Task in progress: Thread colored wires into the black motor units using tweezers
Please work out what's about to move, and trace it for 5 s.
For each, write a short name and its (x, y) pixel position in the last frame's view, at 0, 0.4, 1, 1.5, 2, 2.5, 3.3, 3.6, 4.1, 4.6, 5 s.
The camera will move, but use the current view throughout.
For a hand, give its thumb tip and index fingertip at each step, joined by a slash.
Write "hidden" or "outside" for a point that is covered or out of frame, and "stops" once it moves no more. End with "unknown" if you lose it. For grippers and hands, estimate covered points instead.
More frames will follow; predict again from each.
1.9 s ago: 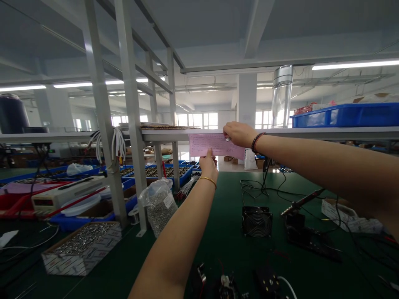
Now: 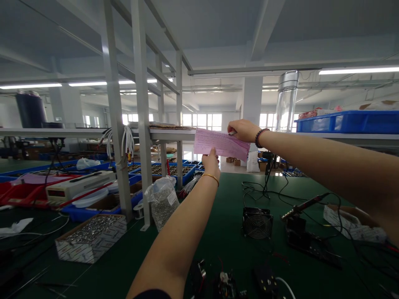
black motor unit with white cable: (265, 281) (265, 281) (265, 281) (265, 281) (265, 281) (265, 281) (265, 281) (265, 281) (265, 281) (263, 267) (258, 235)
small flat steel wrench: hidden hidden hidden hidden hidden hidden hidden hidden (335, 289) (335, 284) (335, 280)
right hand: (230, 135)/(229, 134) (230, 137)/(225, 136) (230, 132)/(226, 132) (226, 145)/(221, 144) (233, 143)/(231, 142) (227, 135)/(225, 137) (269, 192)/(268, 193) (331, 285)/(316, 279) (324, 283)/(326, 291) (323, 277)/(321, 275) (322, 282)/(321, 287)

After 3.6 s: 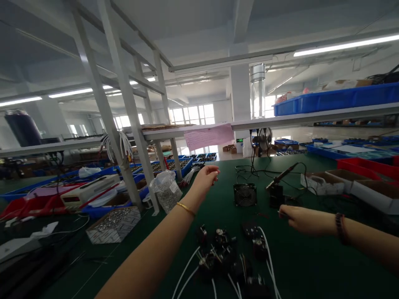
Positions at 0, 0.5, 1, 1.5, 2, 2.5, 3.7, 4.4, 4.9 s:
black motor unit with white cable: (251, 231) (251, 231) (249, 222) (245, 202) (191, 225) (198, 224) (275, 221) outside outside
black motor unit with white cable: (259, 247) (259, 247) (259, 247) (259, 247) (259, 247) (259, 247) (339, 243) (343, 243) (343, 243)
bunch of black motor units with white cables: (224, 257) (224, 257) (224, 257) (224, 257) (224, 257) (224, 257) (307, 244) (313, 248) (321, 252)
small flat steel wrench: hidden (296, 225) (297, 223) (297, 220) (289, 230) (292, 228) hidden outside outside
left hand: (219, 168)/(218, 168) (272, 290)/(277, 283) (252, 224)/(248, 214) (255, 215)/(252, 206) (202, 227)/(193, 212) (203, 216)/(202, 214) (286, 215)/(272, 211) (259, 294)/(249, 287) outside
right hand: (287, 219)/(279, 219) (288, 222)/(290, 228) (289, 220)/(289, 219) (287, 222)/(288, 226) (280, 235)/(283, 242) (284, 231)/(282, 238) (353, 285)/(326, 255) outside outside

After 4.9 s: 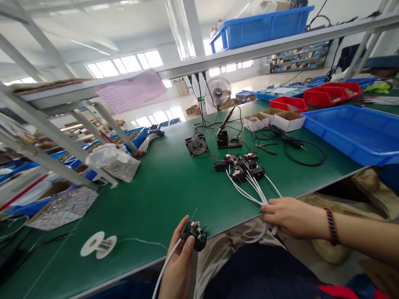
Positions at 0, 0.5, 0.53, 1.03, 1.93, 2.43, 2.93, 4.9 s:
black motor unit with white cable: (195, 235) (218, 235) (220, 237) (215, 236) (248, 243) (252, 246) (258, 245) hidden
white solder wire spool: (99, 245) (99, 245) (99, 245) (99, 245) (97, 246) (115, 233) (215, 203) (215, 204)
small flat steel wrench: (273, 229) (265, 224) (264, 227) (231, 226) (257, 229) (264, 230) (269, 229) (265, 200)
left hand: (191, 234)/(187, 218) (220, 242)/(208, 217) (225, 245)/(212, 219) (221, 246)/(204, 224) (117, 239)/(105, 234) (124, 229)/(118, 224) (214, 213)/(214, 199) unknown
right hand: (275, 220)/(272, 223) (261, 229)/(251, 222) (257, 229)/(246, 222) (226, 249)/(211, 229) (256, 250)/(237, 233) (265, 255)/(242, 233) (270, 256)/(244, 231) (268, 196)/(261, 200)

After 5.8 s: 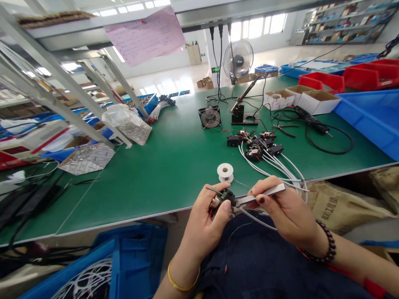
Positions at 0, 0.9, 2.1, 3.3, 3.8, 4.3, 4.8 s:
small flat steel wrench: (261, 195) (260, 196) (261, 197) (274, 192) (273, 193) (262, 198) (258, 196)
right hand: (258, 195)/(252, 199) (256, 196)/(251, 203) (259, 197)/(253, 204) (280, 187)/(269, 194) (278, 190)/(267, 195) (262, 197)/(255, 202) (257, 196)/(250, 202)

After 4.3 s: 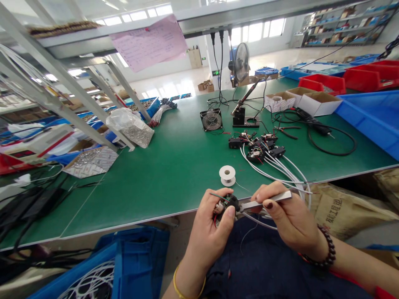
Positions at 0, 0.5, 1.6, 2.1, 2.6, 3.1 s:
black motor unit with white cable: (227, 207) (227, 207) (140, 164) (145, 158) stops
black motor unit with white cable: (236, 143) (236, 143) (236, 143) (236, 143) (237, 138) (257, 184)
small flat steel wrench: (266, 201) (262, 199) (312, 177) (329, 169) (352, 176) (307, 191)
left hand: (230, 207)/(232, 194) (232, 207)/(233, 195) (151, 159)/(147, 164) (205, 139)/(200, 136) (240, 139)/(234, 137) (251, 187)/(251, 170)
right hand: (266, 199)/(259, 205) (260, 198)/(254, 205) (331, 161)/(320, 170) (342, 160)/(325, 170) (364, 168)/(344, 178) (309, 191)/(299, 196)

